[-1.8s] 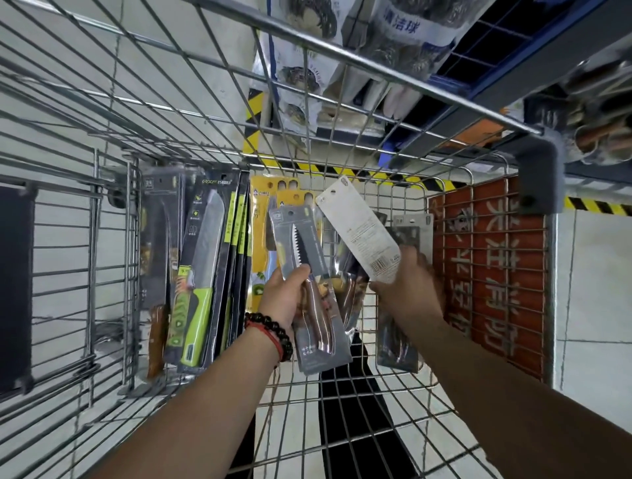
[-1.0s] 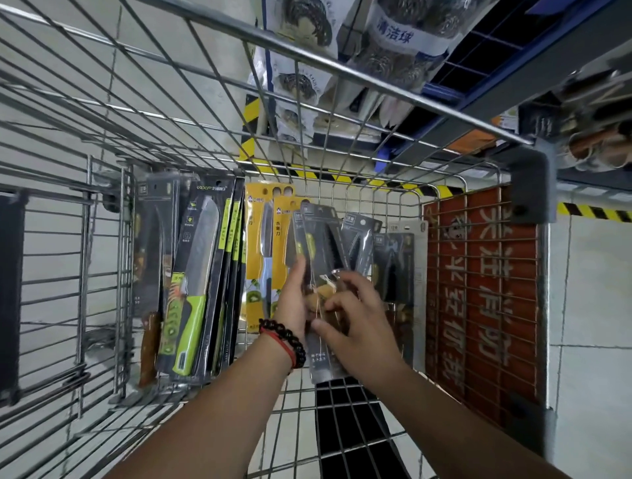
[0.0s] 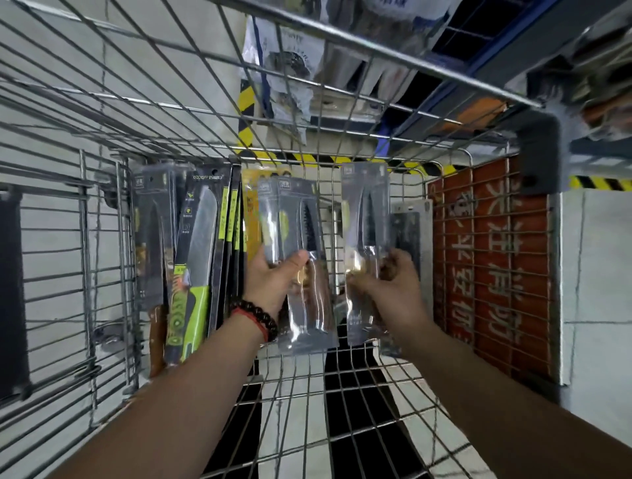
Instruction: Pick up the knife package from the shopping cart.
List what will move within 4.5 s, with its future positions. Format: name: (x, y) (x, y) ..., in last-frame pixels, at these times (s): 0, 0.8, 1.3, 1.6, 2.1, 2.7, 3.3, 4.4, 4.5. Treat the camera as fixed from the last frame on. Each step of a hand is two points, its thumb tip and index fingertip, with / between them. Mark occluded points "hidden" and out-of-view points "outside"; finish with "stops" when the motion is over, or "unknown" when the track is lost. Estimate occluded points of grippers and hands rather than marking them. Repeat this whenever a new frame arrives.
bunch of grey small knife packages: (298, 263) (332, 275) (328, 273) (315, 270) (321, 293) (304, 300) (282, 301) (285, 294) (283, 291)
grey small knife package: (366, 252) (345, 274) hidden hidden hidden hidden hidden hidden hidden
dark grey small knife package: (407, 262) (407, 262) (407, 262) (407, 262) (391, 285) (393, 283) (350, 281) (355, 277) (362, 260)
left hand: (310, 246)/(271, 233) (341, 246)/(304, 240) (309, 248)/(327, 266) (322, 250)/(340, 254) (315, 271)/(335, 259) (300, 265)/(310, 263) (281, 270)/(294, 268) (284, 266)/(290, 260) (285, 266)/(290, 261)
right hand: (352, 274)/(380, 249) (320, 281)/(342, 251) (371, 267)/(357, 256) (340, 292)/(337, 274) (394, 262)/(386, 257) (387, 276)/(416, 250) (343, 291)/(376, 259) (353, 298)/(355, 273) (375, 271)/(369, 266)

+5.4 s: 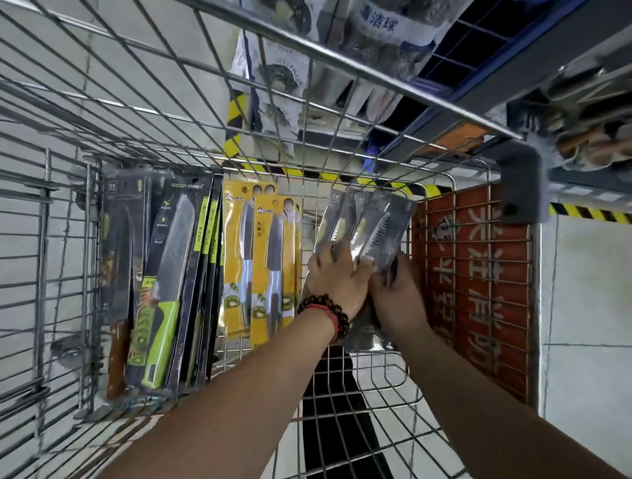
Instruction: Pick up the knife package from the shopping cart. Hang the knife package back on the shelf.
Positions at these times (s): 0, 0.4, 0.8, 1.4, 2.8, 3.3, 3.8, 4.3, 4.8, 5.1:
bunch of grey small knife packages: (363, 262) (361, 265) (352, 262) (337, 242) (337, 242) (337, 242) (337, 242) (337, 242) (337, 242) hidden
wooden-handled chef knife package: hidden hidden hidden (111, 261) (113, 254) (133, 255) (118, 255) (81, 258) (61, 313) hidden
wooden-handled chef knife package: hidden hidden hidden hidden hidden hidden hidden (84, 280) outside hidden
left hand: (367, 256)/(347, 236) (369, 268)/(347, 249) (266, 283)/(268, 268) (110, 308)/(113, 289) (125, 347)/(102, 297) unknown
right hand: (368, 269)/(380, 245) (368, 270)/(374, 235) (316, 282)/(325, 256) (111, 309)/(118, 294) (111, 225)/(161, 196) (123, 223)/(171, 176) (110, 211)/(154, 207) (92, 271)/(106, 241) (59, 232)/(138, 171) unknown

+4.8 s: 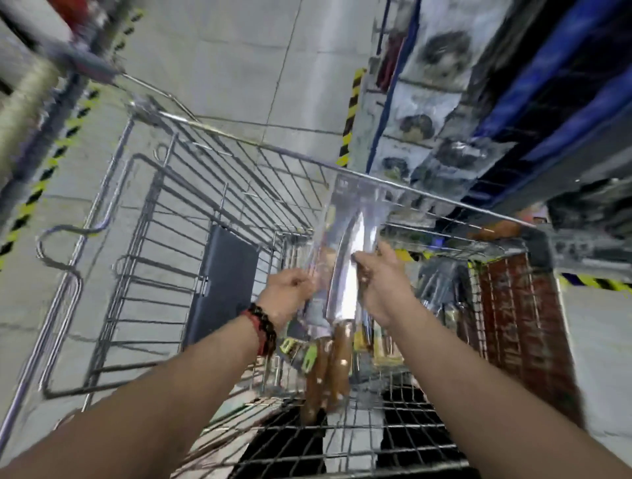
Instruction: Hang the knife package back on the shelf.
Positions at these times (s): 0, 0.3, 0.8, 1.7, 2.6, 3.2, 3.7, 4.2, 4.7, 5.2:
wooden-handled chef knife package: (322, 291) (380, 311) outside hidden outside outside outside outside outside outside
left hand: (317, 280)/(315, 288) (396, 303)/(390, 296) unknown
right hand: (349, 256)/(363, 238) (417, 274)/(431, 267) outside unknown

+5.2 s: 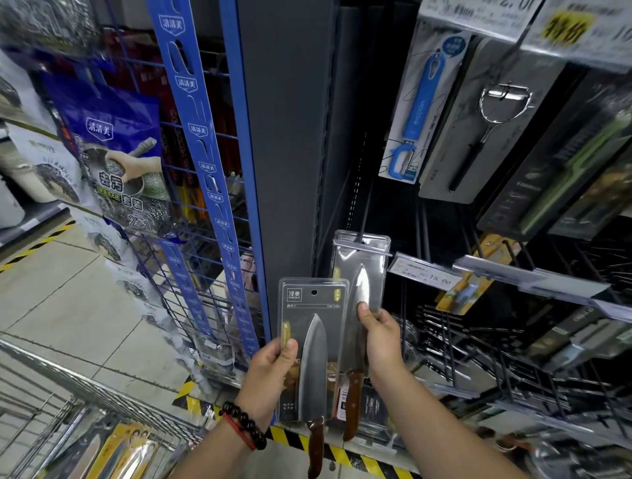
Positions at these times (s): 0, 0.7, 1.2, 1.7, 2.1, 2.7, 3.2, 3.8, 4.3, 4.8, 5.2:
wooden-handled chef knife package: (359, 321) (362, 321) (361, 324) (360, 322) (355, 286) (350, 226) stops
wooden-handled chef knife package: (312, 365) (314, 370) (308, 373) (308, 370) (311, 362) (335, 349) (343, 332) (349, 316) stops
left hand: (295, 339)/(300, 352) (296, 344)/(305, 354) (291, 346)/(296, 357) (290, 347)/(295, 357) (298, 334)/(301, 348) (322, 322)/(330, 334) (312, 288)/(275, 250) (312, 265)/(282, 218) stops
right hand: (358, 303)/(355, 319) (360, 311)/(357, 322) (361, 302)/(358, 318) (360, 304)/(359, 320) (358, 287)/(355, 292) (364, 309)/(350, 311) (354, 314)/(354, 310) (357, 291)/(360, 286) (359, 301)/(361, 296) stops

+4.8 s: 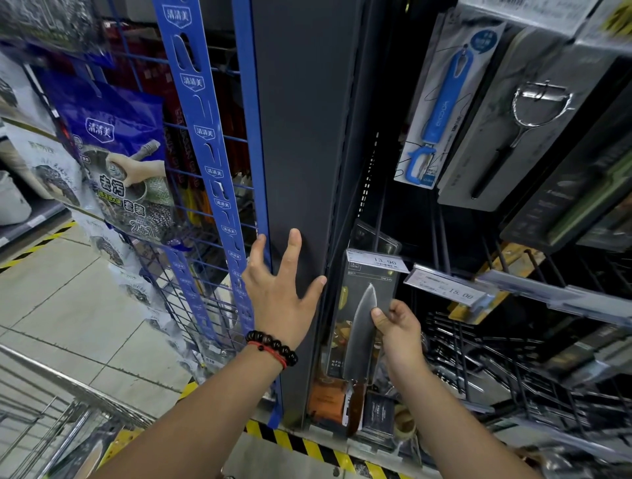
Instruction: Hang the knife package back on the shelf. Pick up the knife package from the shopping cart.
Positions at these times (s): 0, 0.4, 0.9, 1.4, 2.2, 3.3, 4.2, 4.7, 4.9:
wooden-handled chef knife package: (361, 331) (360, 327) (367, 289) (367, 276) (367, 276) hidden hidden hidden hidden
left hand: (322, 276)/(297, 229) (322, 277)/(295, 228) (322, 277)/(295, 229) (304, 297)/(295, 269) outside outside outside outside outside
right hand: (373, 312)/(373, 308) (373, 308)/(372, 304) (376, 279)/(374, 277) (384, 319)/(381, 319) outside outside outside outside outside

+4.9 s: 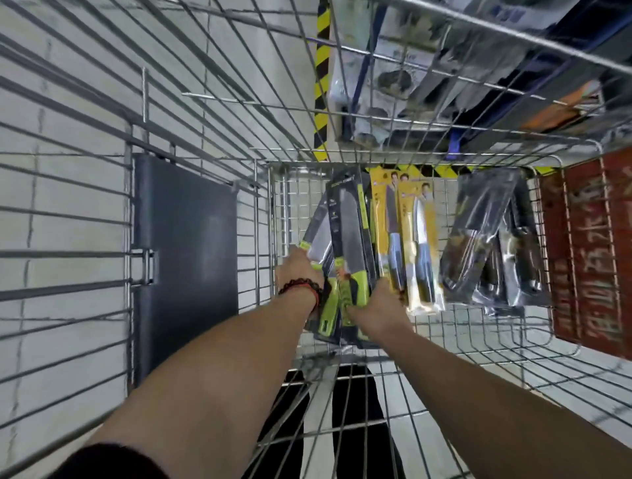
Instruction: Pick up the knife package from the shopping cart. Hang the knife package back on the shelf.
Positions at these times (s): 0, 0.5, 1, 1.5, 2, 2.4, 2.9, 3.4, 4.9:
green-handled knife packages: (353, 252) (356, 269) (367, 278) (398, 296) (405, 302) (467, 350) hidden hidden hidden
green-handled knife packages: (324, 257) (327, 268) (330, 269) (332, 253) (336, 260) (323, 285) hidden hidden hidden
left hand: (314, 270)/(303, 257) (321, 249)/(303, 236) (325, 252)/(307, 243) (341, 275)/(300, 253) (344, 260)/(315, 253) (336, 281)/(289, 246) unknown
right hand: (349, 309)/(374, 289) (365, 316)/(382, 273) (368, 289)/(375, 286) (394, 300)/(398, 289) (395, 294)/(398, 292) (455, 329)/(447, 318) unknown

